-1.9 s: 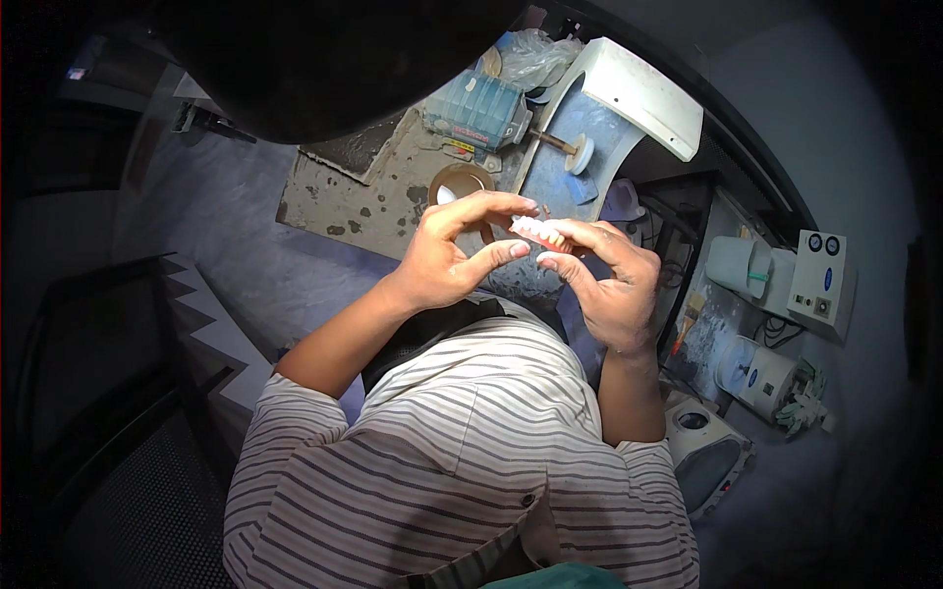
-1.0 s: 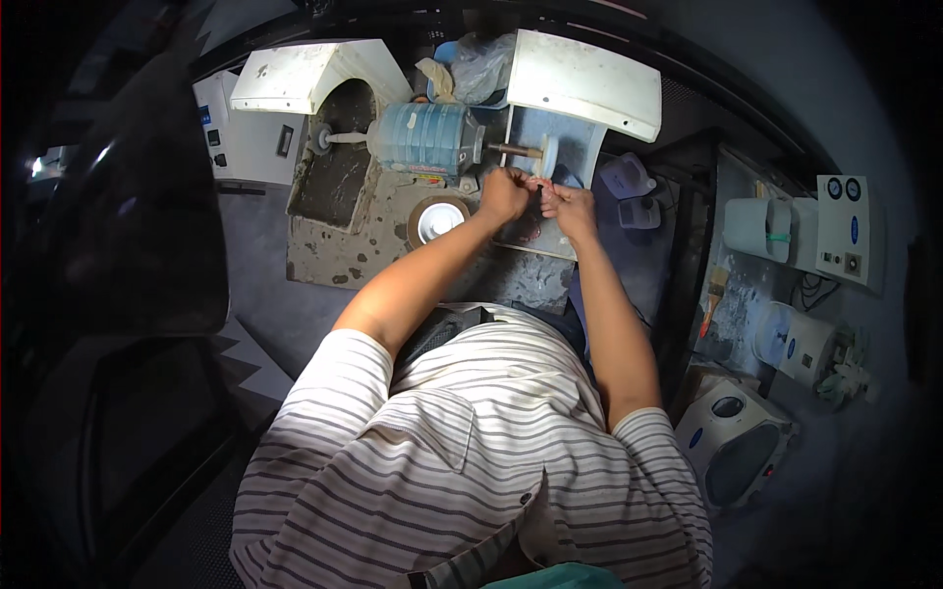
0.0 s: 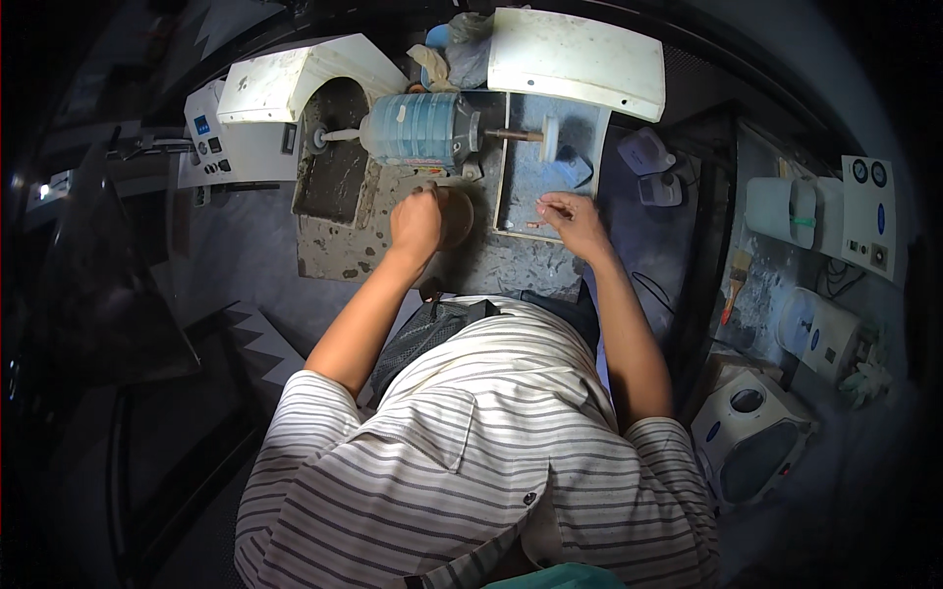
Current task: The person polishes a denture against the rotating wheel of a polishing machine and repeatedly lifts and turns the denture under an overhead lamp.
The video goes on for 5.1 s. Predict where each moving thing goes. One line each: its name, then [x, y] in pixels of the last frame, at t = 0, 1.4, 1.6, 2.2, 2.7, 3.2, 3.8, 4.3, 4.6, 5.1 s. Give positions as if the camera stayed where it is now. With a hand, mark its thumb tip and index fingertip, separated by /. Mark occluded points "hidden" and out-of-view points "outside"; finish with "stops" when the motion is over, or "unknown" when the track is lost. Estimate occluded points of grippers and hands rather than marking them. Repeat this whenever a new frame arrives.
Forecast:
pink denture with white teeth: hidden [544, 171] [548, 171] [543, 169] [482, 200] [438, 242] [436, 258] [422, 264] [419, 264] [451, 245]
left hand: [440, 208]/[437, 204] [543, 173]/[542, 173] [543, 170]/[542, 172] [543, 174]/[542, 173] [467, 213]/[464, 199] [430, 264]/[423, 241] [433, 287]/[429, 264] [426, 282]/[422, 249] [417, 278]/[413, 246] [440, 263]/[435, 235]
right hand: [539, 209]/[541, 200] [551, 175]/[552, 174] [550, 173]/[551, 177] [548, 172]/[547, 173] [507, 208]/[502, 180] [465, 242]/[448, 212] [462, 256]/[447, 224] [440, 270]/[427, 255] [437, 272]/[425, 255] [469, 250]/[463, 228]

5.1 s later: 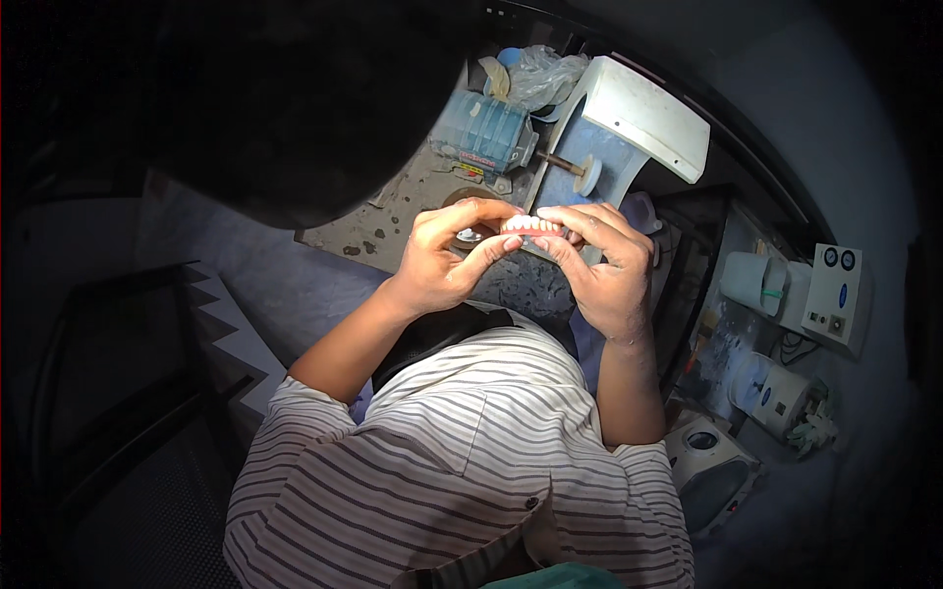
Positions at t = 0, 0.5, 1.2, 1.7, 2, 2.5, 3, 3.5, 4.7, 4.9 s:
pink denture with white teeth: [533, 227] [559, 206] stops
left hand: [517, 241]/[517, 216] [561, 206]/[561, 205] [557, 198]/[559, 196] [559, 203]/[560, 202] [557, 201]/[560, 200] [555, 197]/[558, 193] [557, 201]/[559, 199] [555, 200]/[555, 198] [563, 197]/[567, 205] [553, 196]/[560, 202]
right hand: [550, 236]/[553, 214] [569, 217]/[564, 213] [568, 204]/[563, 203] [572, 204]/[566, 205] [571, 203]/[565, 204] [569, 206]/[565, 203] [570, 202]/[566, 204] [568, 202]/[564, 205] [577, 202]/[572, 208] [569, 200]/[562, 204]

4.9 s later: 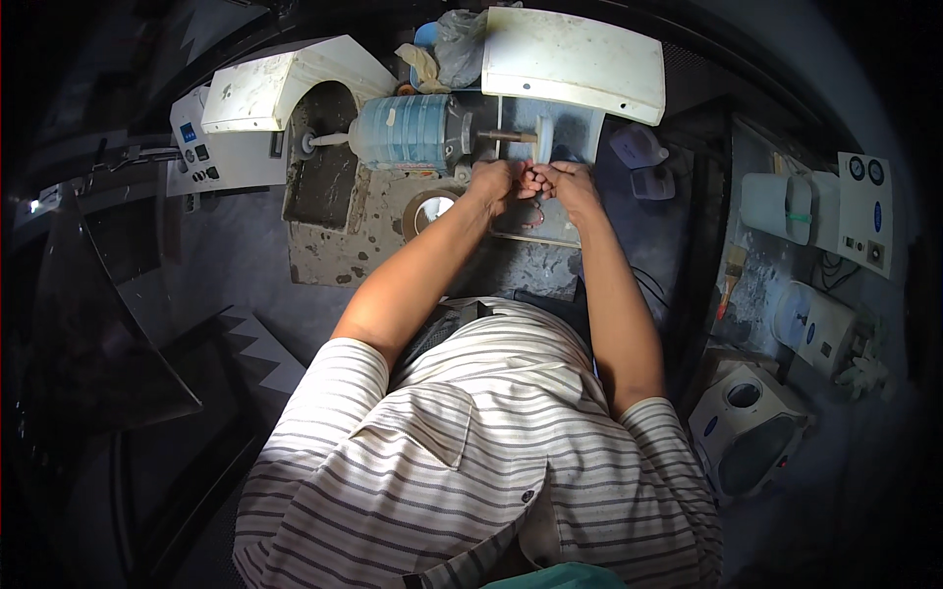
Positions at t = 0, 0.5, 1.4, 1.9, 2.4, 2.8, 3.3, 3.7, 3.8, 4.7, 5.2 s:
pink denture with white teeth: [529, 168] [522, 166] [530, 168] [538, 169] [527, 164] [536, 168] [540, 166] [457, 187] [431, 204] [348, 278] [329, 306]
left hand: [522, 165]/[532, 169] [512, 168]/[517, 167] [523, 170]/[524, 167] [534, 165]/[537, 167] [527, 162]/[529, 161] [534, 169]/[535, 168] [534, 166]/[535, 164] [444, 195]/[445, 185] [416, 216]/[414, 201] [336, 300]/[332, 276] [320, 324]/[309, 308]
right hand: [540, 165]/[535, 170] [536, 164]/[531, 168] [541, 167]/[534, 169] [554, 169]/[546, 169] [543, 170]/[537, 169] [547, 167]/[541, 167] [549, 166]/[545, 164] [502, 196]/[502, 187] [487, 198]/[490, 188] [478, 174]/[445, 164] [467, 174]/[455, 171]

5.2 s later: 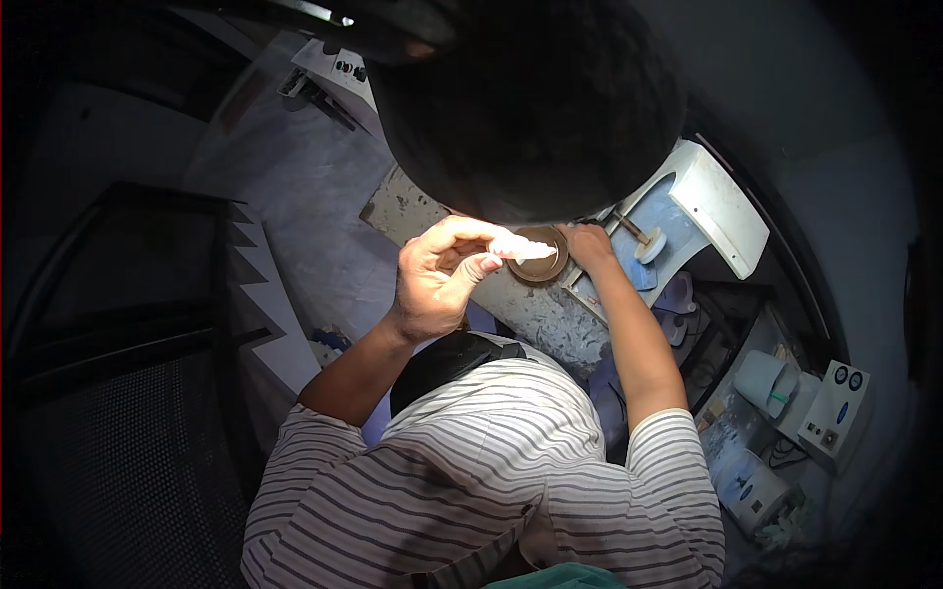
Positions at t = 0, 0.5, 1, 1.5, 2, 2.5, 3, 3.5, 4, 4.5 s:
pink denture with white teeth: [523, 249] [513, 247] [514, 257] [568, 255] [614, 271] [617, 262] stops
left hand: [498, 257]/[501, 237] [487, 258]/[488, 240] [484, 265]/[487, 246] [555, 263]/[563, 249] [608, 274]/[608, 269] [612, 264]/[612, 261] stops
right hand: [569, 233]/[559, 225] [570, 229]/[549, 209] [565, 229]/[547, 208] [603, 267]/[601, 245] [628, 275]/[620, 270] [626, 263]/[620, 262] stops

